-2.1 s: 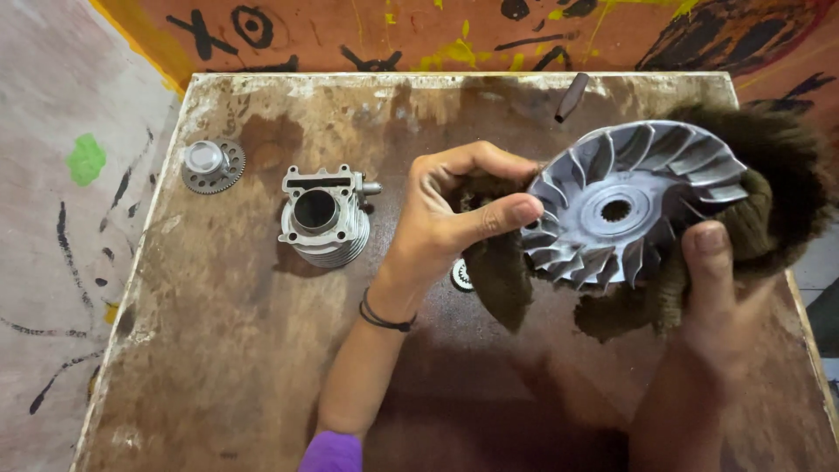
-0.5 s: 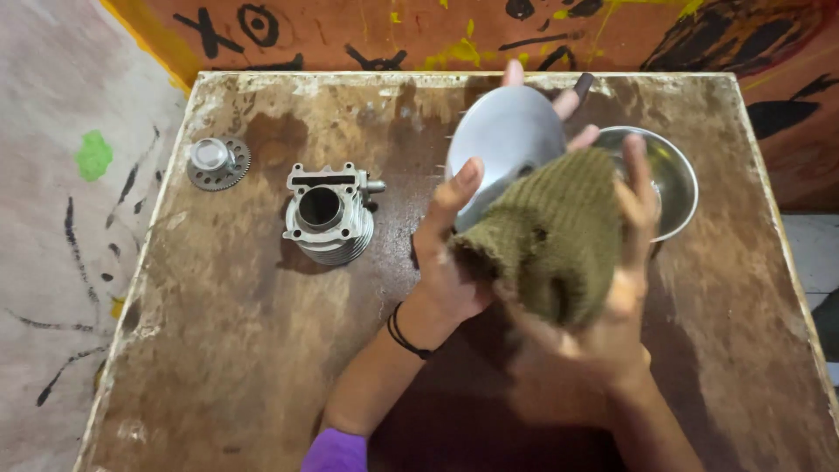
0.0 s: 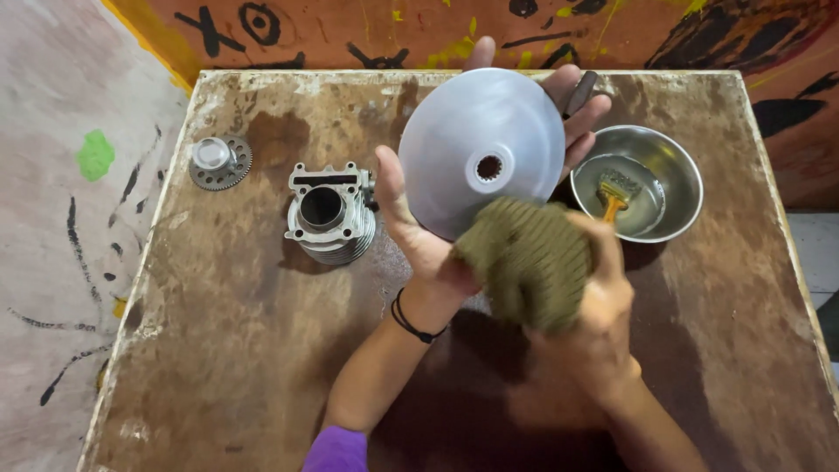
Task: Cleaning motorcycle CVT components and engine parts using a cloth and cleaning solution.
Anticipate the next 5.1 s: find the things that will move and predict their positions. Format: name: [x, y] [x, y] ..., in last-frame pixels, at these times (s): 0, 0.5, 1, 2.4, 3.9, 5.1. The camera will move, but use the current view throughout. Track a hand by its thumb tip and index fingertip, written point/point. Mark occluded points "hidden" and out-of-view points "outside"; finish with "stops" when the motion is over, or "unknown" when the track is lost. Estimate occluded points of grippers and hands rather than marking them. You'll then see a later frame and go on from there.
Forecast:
silver finned CVT pulley face: [482, 153] [490, 156] [508, 174] [496, 167] [513, 166] [527, 177]
olive green cloth: [528, 260] [541, 271] [609, 249] [580, 277] [562, 282] [616, 268]
left hand: [369, 147]/[486, 60] [384, 144]/[513, 70] [389, 137]/[532, 83] [384, 132]/[514, 80] [410, 122]/[537, 53] [427, 131]/[558, 70]
right hand: [516, 266]/[526, 238] [536, 286]/[533, 266] [575, 272]/[587, 242] [580, 289]/[587, 270] [546, 324]/[547, 289] [595, 306]/[586, 251]

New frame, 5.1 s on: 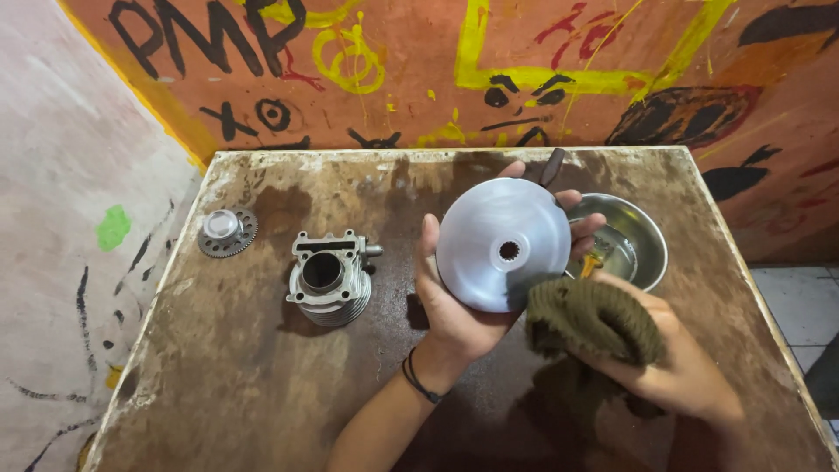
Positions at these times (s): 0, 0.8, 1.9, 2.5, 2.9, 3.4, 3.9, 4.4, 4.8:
silver finned CVT pulley face: [503, 244] [506, 249] [519, 256] [522, 254] [529, 250] [545, 256] [545, 257] [569, 255] [533, 258]
olive green cloth: [593, 321] [585, 336] [604, 326] [588, 336] [597, 308] [605, 323] [594, 329] [603, 308] [627, 319]
left hand: [419, 209]/[521, 160] [422, 212]/[524, 174] [438, 223]/[540, 187] [447, 220]/[546, 192] [466, 233]/[564, 195] [497, 232]/[588, 217] [497, 217]/[580, 212] [543, 243]/[605, 223] [471, 225]/[564, 195]
right hand: [578, 358]/[565, 307] [585, 355]/[578, 289] [586, 363]/[578, 319] [586, 346]/[584, 314] [578, 317]/[579, 288] [591, 342]/[590, 305] [591, 363]/[588, 323] [579, 321]/[598, 281] [599, 350]/[603, 308]

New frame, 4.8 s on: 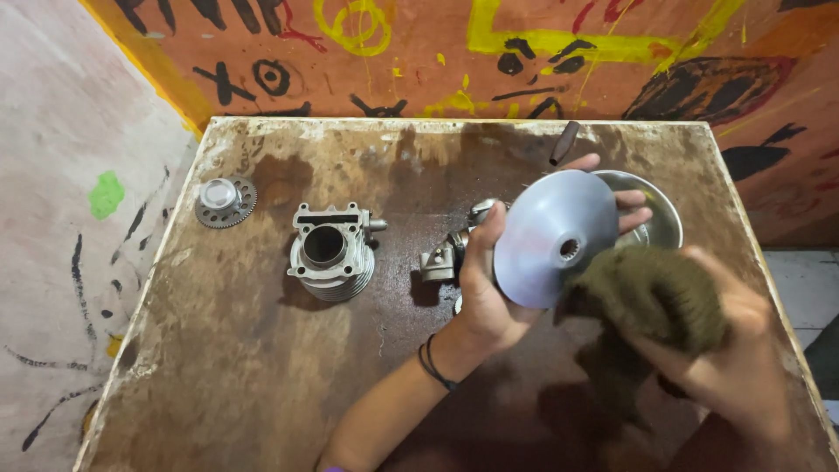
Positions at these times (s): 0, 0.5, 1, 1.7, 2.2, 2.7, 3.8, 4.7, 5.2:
silver finned CVT pulley face: [556, 239] [540, 236] [501, 216] [531, 232] [510, 216] [492, 209] [494, 216] stops
olive green cloth: [649, 304] [610, 299] [575, 284] [624, 281] [576, 250] [550, 285] [536, 302] [566, 275] [533, 303]
left hand: [491, 201]/[593, 170] [455, 209]/[562, 157] [407, 192]/[513, 147] [446, 209]/[546, 157] [424, 190]/[522, 134] [399, 179]/[502, 128] [397, 186]/[508, 138] [397, 183]/[508, 143] [404, 180]/[514, 142]
right hand: [616, 336]/[624, 292] [578, 291]/[613, 263] [550, 314]/[576, 277] [595, 280]/[680, 258] [572, 263]/[568, 240] [551, 303]/[540, 284] [539, 341]/[520, 315] [559, 300]/[547, 276] [544, 328]/[528, 311]

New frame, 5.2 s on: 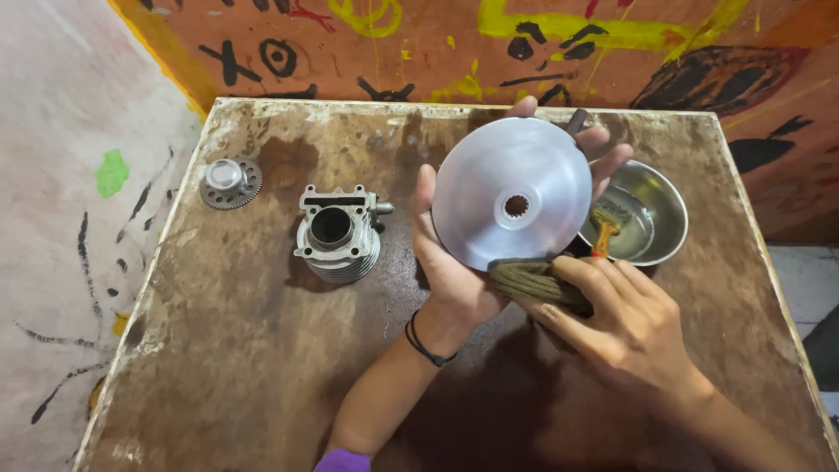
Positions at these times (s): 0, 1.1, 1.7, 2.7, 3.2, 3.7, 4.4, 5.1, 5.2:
silver finned CVT pulley face: [511, 194] [514, 198] [536, 205] [539, 215] [541, 220] [547, 237] [522, 201] [505, 194] [509, 198]
olive green cloth: [540, 286] [570, 258] [569, 253] [590, 225] [591, 217] [610, 224] [602, 243] [584, 262] [610, 253]
left hand: [418, 157]/[528, 121] [430, 168]/[535, 123] [485, 179]/[570, 134] [499, 190]/[575, 138] [508, 188]/[578, 152] [535, 197]/[599, 155] [439, 174]/[547, 112] [412, 158]/[520, 95] [418, 160]/[529, 98]
right hand: [551, 311]/[535, 293] [573, 284]/[566, 255] [568, 275]/[563, 244] [581, 248]/[583, 210] [575, 227]/[579, 198] [589, 252]/[591, 202] [575, 270]/[574, 234] [573, 298]/[565, 275] [598, 274]/[593, 240]

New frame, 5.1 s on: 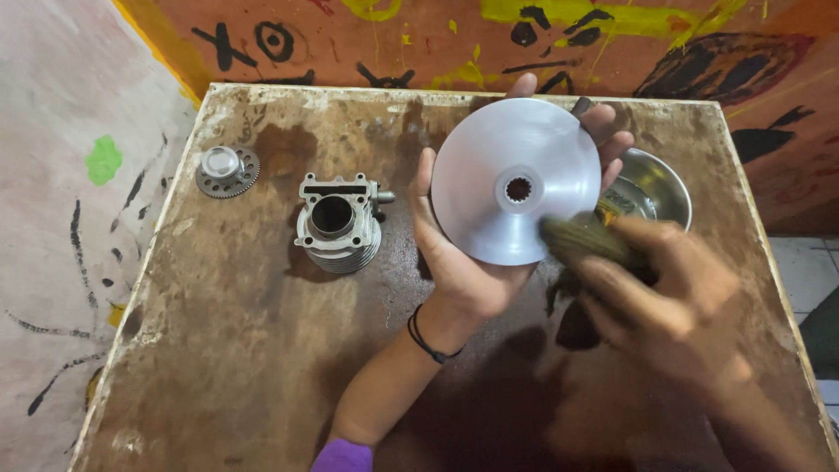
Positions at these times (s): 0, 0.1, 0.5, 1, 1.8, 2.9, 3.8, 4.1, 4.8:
silver finned CVT pulley face: [515, 181] [520, 185] [525, 183] [519, 183] [531, 194] [544, 205] [553, 207] [557, 208] [560, 208]
olive green cloth: [593, 252] [619, 243] [586, 263] [569, 272] [639, 253] [648, 284] [604, 270] [614, 272] [628, 268]
left hand: [420, 143]/[533, 78] [426, 145]/[542, 80] [433, 139]/[547, 89] [423, 143]/[540, 87] [440, 152]/[568, 99] [451, 171]/[540, 151] [471, 173]/[590, 138] [473, 175]/[592, 143] [480, 171]/[602, 128]
right hand: [580, 289]/[573, 265] [607, 265]/[603, 229] [584, 294]/[573, 263] [566, 304]/[555, 279] [637, 258]/[642, 201] [651, 315]/[612, 258] [600, 308]/[581, 257] [605, 308]/[585, 257] [616, 284]/[600, 232]

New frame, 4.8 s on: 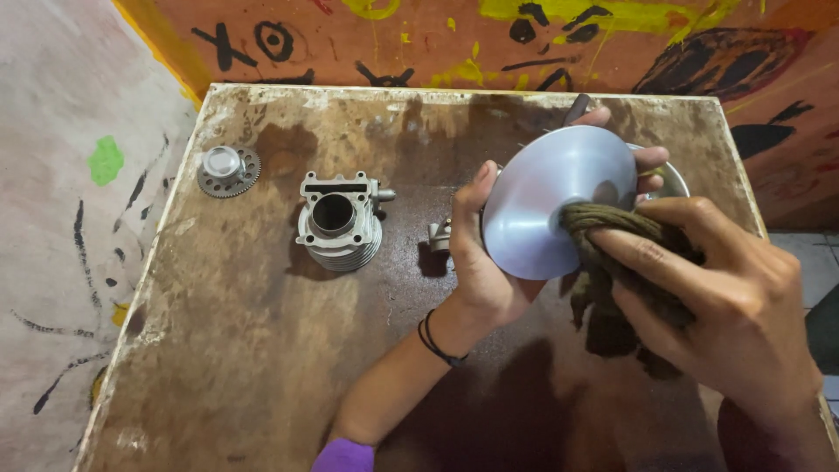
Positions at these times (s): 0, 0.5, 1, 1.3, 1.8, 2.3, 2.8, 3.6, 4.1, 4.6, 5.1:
silver finned CVT pulley face: [558, 201] [558, 202] [570, 209] [566, 209] [547, 199] [536, 199] [523, 186] [524, 189] [534, 201] [521, 197] [526, 200]
olive green cloth: [627, 260] [616, 269] [631, 266] [627, 268] [592, 285] [625, 265] [553, 288] [607, 230] [592, 243] [571, 273] [585, 260]
left hand: [479, 164]/[600, 121] [475, 166]/[596, 128] [489, 168]/[623, 122] [481, 165]/[620, 123] [450, 156]/[578, 123] [434, 159]/[567, 102] [428, 157]/[536, 113] [436, 163]/[541, 118] [480, 210]/[542, 139] [456, 200]/[524, 130] [458, 195]/[532, 131]
right hand: [616, 276]/[599, 225] [609, 299]/[589, 250] [621, 288]/[612, 233] [615, 287]/[613, 238] [587, 324]/[573, 279] [620, 280]/[624, 241] [567, 324]/[544, 276] [601, 262]/[590, 212] [579, 270]/[578, 225] [565, 301]/[559, 255] [582, 278]/[578, 230]

